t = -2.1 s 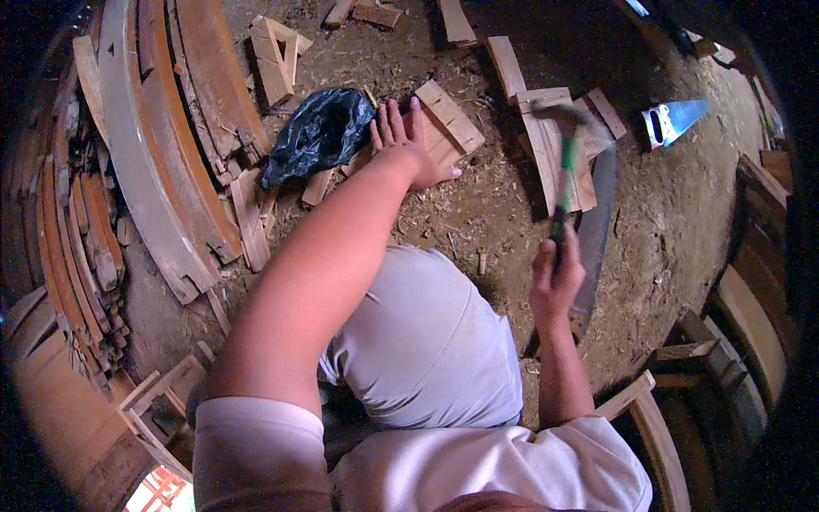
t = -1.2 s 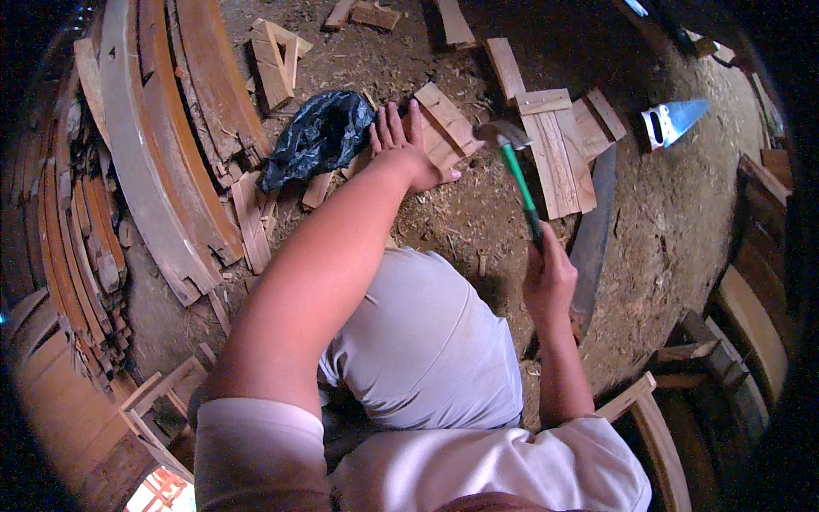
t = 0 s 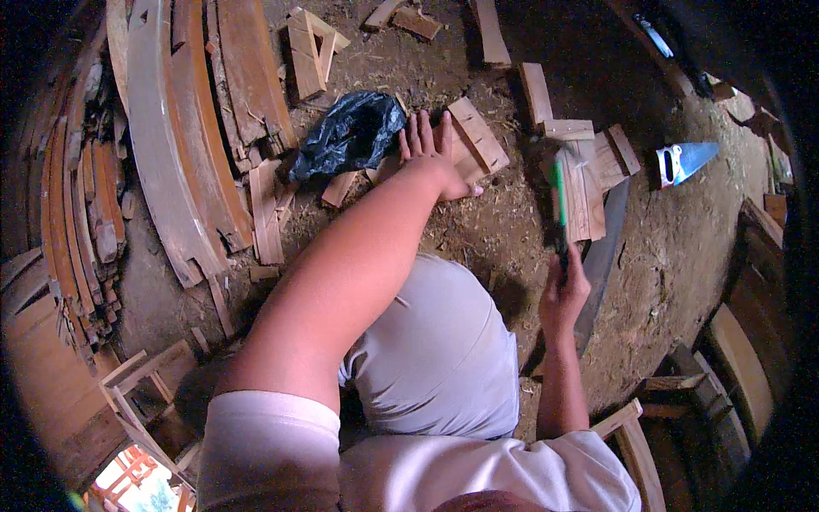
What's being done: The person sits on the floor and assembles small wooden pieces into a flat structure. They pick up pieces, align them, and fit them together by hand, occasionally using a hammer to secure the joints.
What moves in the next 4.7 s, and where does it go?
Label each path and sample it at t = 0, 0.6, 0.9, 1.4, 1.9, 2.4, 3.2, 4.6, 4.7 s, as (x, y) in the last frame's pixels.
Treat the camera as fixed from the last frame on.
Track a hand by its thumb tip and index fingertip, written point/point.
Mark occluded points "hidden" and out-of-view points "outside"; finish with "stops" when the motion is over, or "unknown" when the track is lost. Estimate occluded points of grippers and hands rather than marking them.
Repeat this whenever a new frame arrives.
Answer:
claw hammer with green and black handle: (562, 207) (532, 150) (522, 150) (569, 132) (531, 151) (536, 143) (542, 159) (568, 199) (544, 190)
right hand: (554, 256)/(564, 236) (545, 211)/(551, 185) (541, 213)/(547, 182) (566, 206)/(575, 174) (545, 211)/(545, 174) (554, 216)/(557, 176) (544, 209)/(551, 180) (560, 243)/(572, 214) (552, 241)/(560, 211)

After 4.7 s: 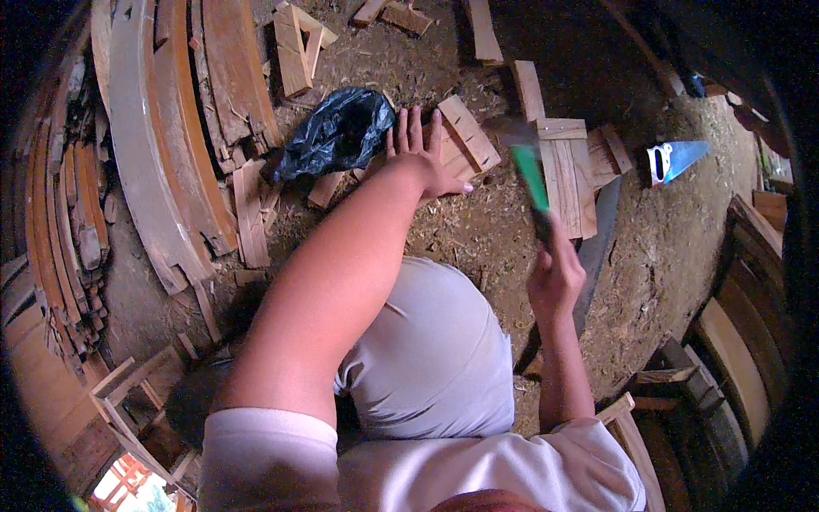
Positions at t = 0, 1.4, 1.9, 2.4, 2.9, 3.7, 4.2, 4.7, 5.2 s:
claw hammer with green and black handle: (536, 189) (553, 250) (544, 300) (544, 300) (544, 300) (544, 300) (544, 300) hidden hidden
small wooden slat panel with nailed crosspiece: (450, 146) (441, 148) (426, 141) (420, 131) (520, 77) (233, 365) (150, 281) (127, 270) (153, 267)
left hand: (468, 189)/(431, 110) (462, 196)/(422, 112) (439, 186)/(407, 103) (415, 172)/(408, 93) (502, 144)/(496, 0) (217, 374)/(203, 331) (142, 293)/(133, 263) (135, 262)/(134, 242) (135, 273)/(136, 245)
right hand: (544, 241)/(553, 210) (547, 301)/(559, 277) (542, 313)/(583, 290) (539, 307)/(577, 289) (545, 302)/(573, 290) (563, 291)/(581, 284) (560, 232)/(579, 206) (182, 332)/(124, 289) (178, 287)/(184, 257)

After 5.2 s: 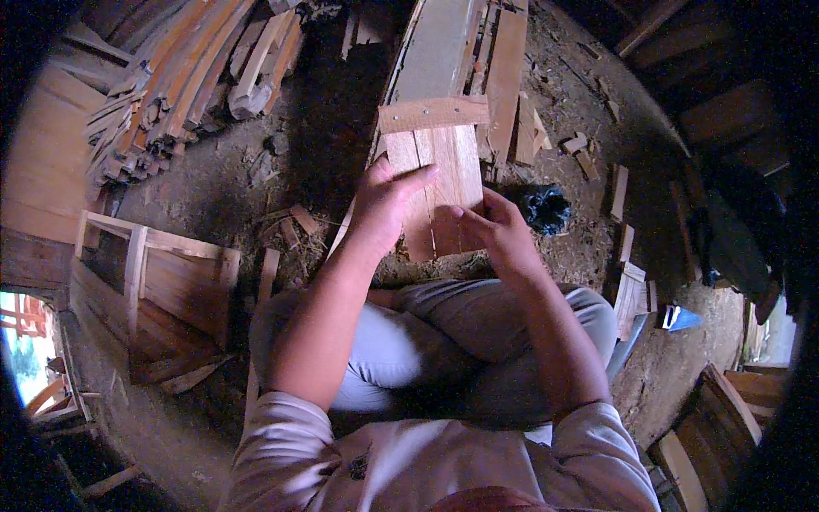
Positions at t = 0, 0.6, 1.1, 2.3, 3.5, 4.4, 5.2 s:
small wooden slat panel with nailed crosspiece: (435, 177) (435, 184) (439, 177) (461, 187) (485, 203) (489, 213) (461, 194)
left hand: (434, 165)/(430, 149) (426, 165)/(416, 171) (429, 166)/(421, 157) (465, 209)/(457, 192) (464, 226)/(468, 201) (453, 226)/(466, 206) (422, 218)/(425, 212)
right hand: (457, 208)/(455, 195) (447, 215)/(450, 209) (453, 213)/(454, 193) (479, 189)/(537, 126) (531, 202)/(548, 167) (522, 209)/(526, 198) (506, 201)/(523, 160)

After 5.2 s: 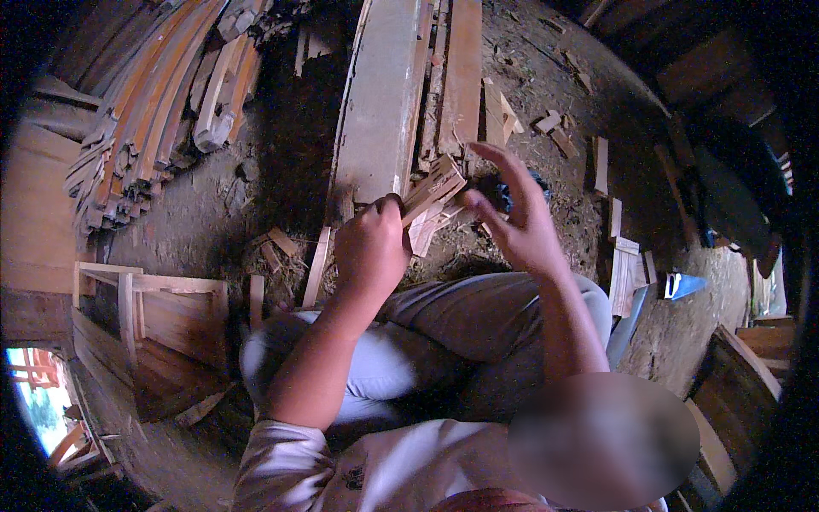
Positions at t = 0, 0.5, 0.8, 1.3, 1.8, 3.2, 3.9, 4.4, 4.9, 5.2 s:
small wooden slat panel with nailed crosspiece: (425, 196) (424, 194) (417, 189) (439, 179) (441, 166) (432, 189) (407, 160) stops
left hand: (389, 227)/(390, 220) (395, 229)/(394, 216) (397, 227)/(388, 191) (432, 247)/(397, 173) (433, 229)/(384, 173) (431, 275)/(409, 222) (417, 238)/(410, 201) (415, 224)/(409, 203) (398, 208)/(396, 192) (398, 209)/(396, 191)
right hand: (468, 197)/(481, 151) (441, 203)/(454, 157) (443, 201)/(453, 153) (478, 184)/(489, 132) (446, 196)/(440, 192) (444, 194)/(435, 185) (420, 215)/(417, 199) (424, 212)/(421, 191) stops

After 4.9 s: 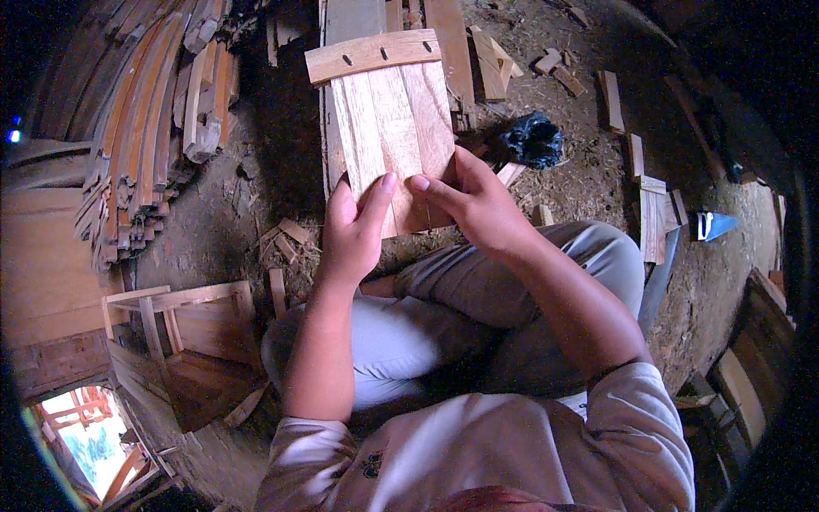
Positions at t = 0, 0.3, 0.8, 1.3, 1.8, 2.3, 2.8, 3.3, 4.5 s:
small wooden slat panel with nailed crosspiece: (390, 132) (390, 132) (389, 129) (386, 129) (390, 130) (393, 117) (453, 135) (480, 157) (460, 169)
left hand: (387, 179)/(385, 162) (388, 180)/(385, 161) (390, 183)/(383, 164) (390, 185)/(381, 165) (392, 184)/(382, 163) (398, 180)/(381, 173) (452, 223)/(399, 162) (345, 167)/(369, 152) (356, 164)/(378, 191)
right hand: (412, 178)/(409, 156) (412, 179)/(408, 156) (413, 181)/(412, 152) (411, 183)/(413, 151) (414, 183)/(420, 153) (409, 182)/(423, 133) (452, 190)/(422, 141) (536, 217)/(422, 155) (511, 191)/(444, 170)

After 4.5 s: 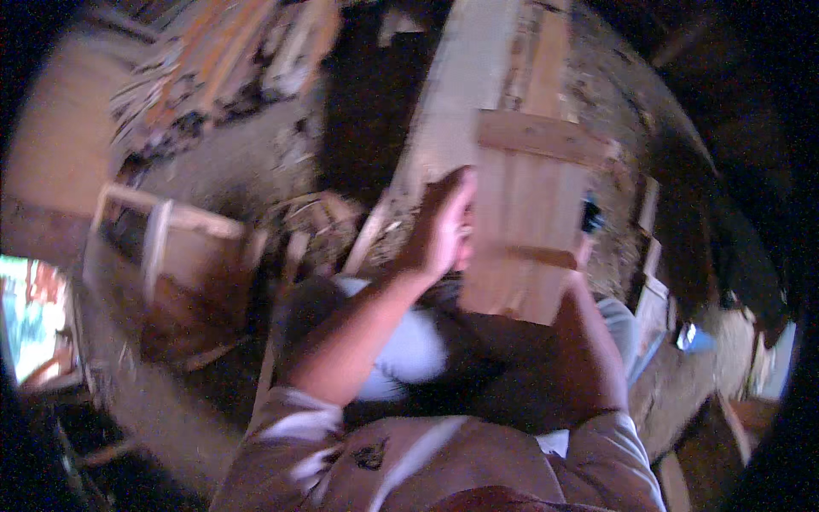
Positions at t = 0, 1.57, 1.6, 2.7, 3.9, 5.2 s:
small wooden slat panel with nailed crosspiece: (527, 215) (514, 155) (513, 156) (468, 158) (449, 154) (564, 175)
left hand: (469, 172)/(469, 204) (513, 182)/(488, 171) (514, 183)/(488, 171) (477, 189)/(454, 152) (456, 180)/(430, 141) (564, 197)/(546, 163)
right hand: (564, 251)/(510, 210) (540, 197)/(537, 183) (540, 196)/(535, 183) (480, 219)/(494, 189) (593, 397)/(603, 380) (594, 391)/(619, 388)

